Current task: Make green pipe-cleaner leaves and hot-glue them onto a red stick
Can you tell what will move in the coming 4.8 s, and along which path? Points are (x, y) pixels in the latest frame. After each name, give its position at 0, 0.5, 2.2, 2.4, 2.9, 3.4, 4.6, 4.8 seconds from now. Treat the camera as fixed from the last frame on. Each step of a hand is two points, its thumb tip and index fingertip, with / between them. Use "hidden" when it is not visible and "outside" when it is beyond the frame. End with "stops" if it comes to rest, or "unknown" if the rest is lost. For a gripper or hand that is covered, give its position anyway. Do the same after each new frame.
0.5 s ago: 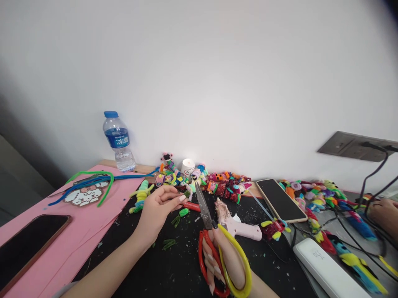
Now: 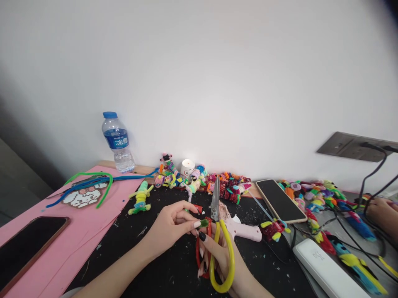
red and yellow handled scissors: (215, 227) (218, 226) (217, 228) (214, 228) (206, 232) (203, 235) (212, 220) (211, 219)
green pipe-cleaner leaf: (204, 223) (204, 227) (200, 219) (191, 200) (182, 192) (175, 190) (186, 198) (188, 200)
left hand: (199, 221)/(197, 213) (199, 226)/(201, 221) (197, 219)/(189, 232) (186, 203)/(187, 210) (177, 197)/(177, 206) (171, 196)/(171, 208) (184, 199)/(179, 210) (186, 201)/(181, 213)
right hand: (201, 232)/(200, 235) (202, 231)/(202, 231) (205, 230)/(204, 239) (216, 228)/(203, 246) (212, 235)/(194, 258) (207, 237)/(191, 263) (214, 231)/(216, 217) (214, 231)/(215, 217)

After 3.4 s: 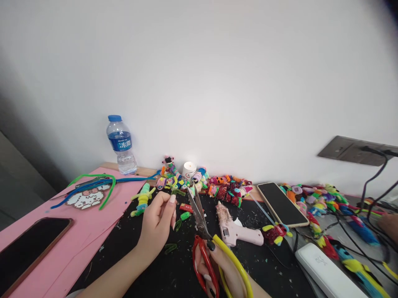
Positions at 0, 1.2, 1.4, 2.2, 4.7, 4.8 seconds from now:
red and yellow handled scissors: (206, 238) (214, 223) (213, 222) (212, 226) (120, 253) (120, 252)
green pipe-cleaner leaf: (178, 193) (189, 201) (191, 202) (192, 205) (177, 189) (175, 186)
left hand: (174, 198)/(174, 211) (186, 202)/(182, 212) (188, 204)/(184, 215) (190, 207)/(186, 219) (170, 193)/(175, 190) (168, 191)/(172, 188)
right hand: (210, 240)/(194, 266) (217, 234)/(218, 220) (216, 234)/(218, 220) (215, 237)/(219, 235) (124, 249)/(122, 237) (123, 253)/(122, 237)

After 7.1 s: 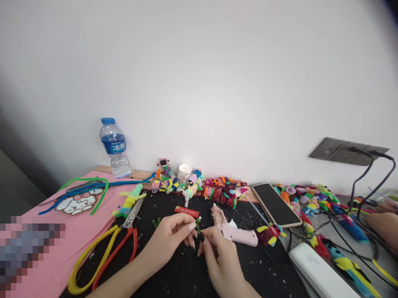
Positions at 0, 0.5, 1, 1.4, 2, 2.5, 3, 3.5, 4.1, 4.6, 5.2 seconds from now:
green pipe-cleaner leaf: (198, 229) (201, 228) (200, 229) (190, 210) (187, 208) (195, 219) (196, 220) (197, 220) (196, 220) (195, 219) (194, 217)
left hand: (196, 224)/(197, 231) (194, 225)/(197, 233) (193, 225)/(196, 237) (188, 217)/(189, 225) (186, 215)/(186, 223) (189, 225)/(191, 232) (190, 226)/(192, 232) (190, 227)/(193, 234) (190, 226)/(192, 232) (188, 225)/(193, 231) (186, 224)/(192, 228)
right hand: (206, 240)/(200, 246) (209, 236)/(202, 236) (209, 236)/(202, 238) (241, 232)/(229, 215) (236, 240)/(226, 226) (226, 242)/(225, 230) (223, 244)/(221, 235) (224, 243)/(220, 236) (223, 241)/(217, 232) (224, 241)/(218, 234) (225, 241)/(220, 231)

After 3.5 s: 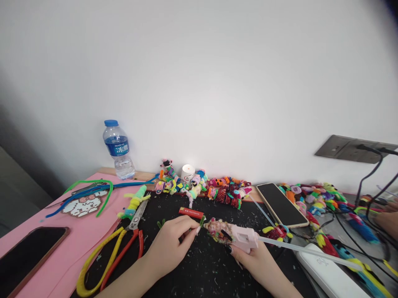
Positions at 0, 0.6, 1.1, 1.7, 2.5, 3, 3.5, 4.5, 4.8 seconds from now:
green pipe-cleaner leaf: (202, 222) (201, 222) (200, 221) (199, 219) (199, 218) (202, 221) (200, 221) (196, 213) (193, 210)
pink hot glue gun: (237, 234) (237, 235) (237, 234) (237, 234) (241, 235) (238, 236) (239, 235) (238, 233) (229, 231)
left hand: (195, 229)/(198, 236) (195, 228)/(198, 234) (193, 227)/(198, 233) (191, 226)/(197, 230) (191, 224)/(197, 227) (194, 228)/(200, 232) (193, 226)/(199, 229) (190, 221)/(195, 223) (188, 217)/(192, 221)
right hand: (230, 245)/(225, 238) (229, 243)/(223, 233) (230, 243)/(224, 235) (231, 242)/(225, 232) (234, 243)/(229, 235) (229, 246)/(222, 236) (232, 245)/(225, 240) (232, 240)/(231, 243) (240, 242)/(231, 224)

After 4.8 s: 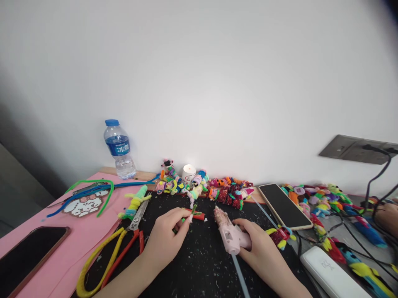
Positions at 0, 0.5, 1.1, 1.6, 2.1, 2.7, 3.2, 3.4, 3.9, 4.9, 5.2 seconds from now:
green pipe-cleaner leaf: (194, 210) (207, 232) (200, 218) (204, 228) stops
pink hot glue gun: (231, 233) (226, 230) (246, 237) stops
left hand: (189, 218)/(193, 221) (199, 234)/(203, 241) (196, 224)/(200, 227) (198, 231)/(202, 236) (198, 232)/(202, 238) stops
right hand: (242, 244)/(233, 225) (236, 243)/(229, 219) (210, 234)/(204, 214) (215, 234)/(206, 222) (214, 232)/(208, 228) (213, 234)/(209, 232) (214, 232)/(208, 230) (215, 232)/(208, 230) (215, 231)/(208, 231) stops

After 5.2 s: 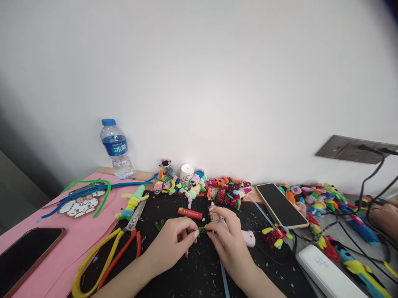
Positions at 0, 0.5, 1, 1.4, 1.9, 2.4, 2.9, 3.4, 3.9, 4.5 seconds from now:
left hand: (198, 232)/(197, 240) (196, 234)/(202, 230) (196, 232)/(201, 234) (196, 233)/(199, 237) (196, 236)/(199, 235) (197, 236)/(199, 237) (196, 237)/(199, 237) (195, 234)/(203, 230) (197, 232)/(203, 234) (197, 232)/(201, 238)

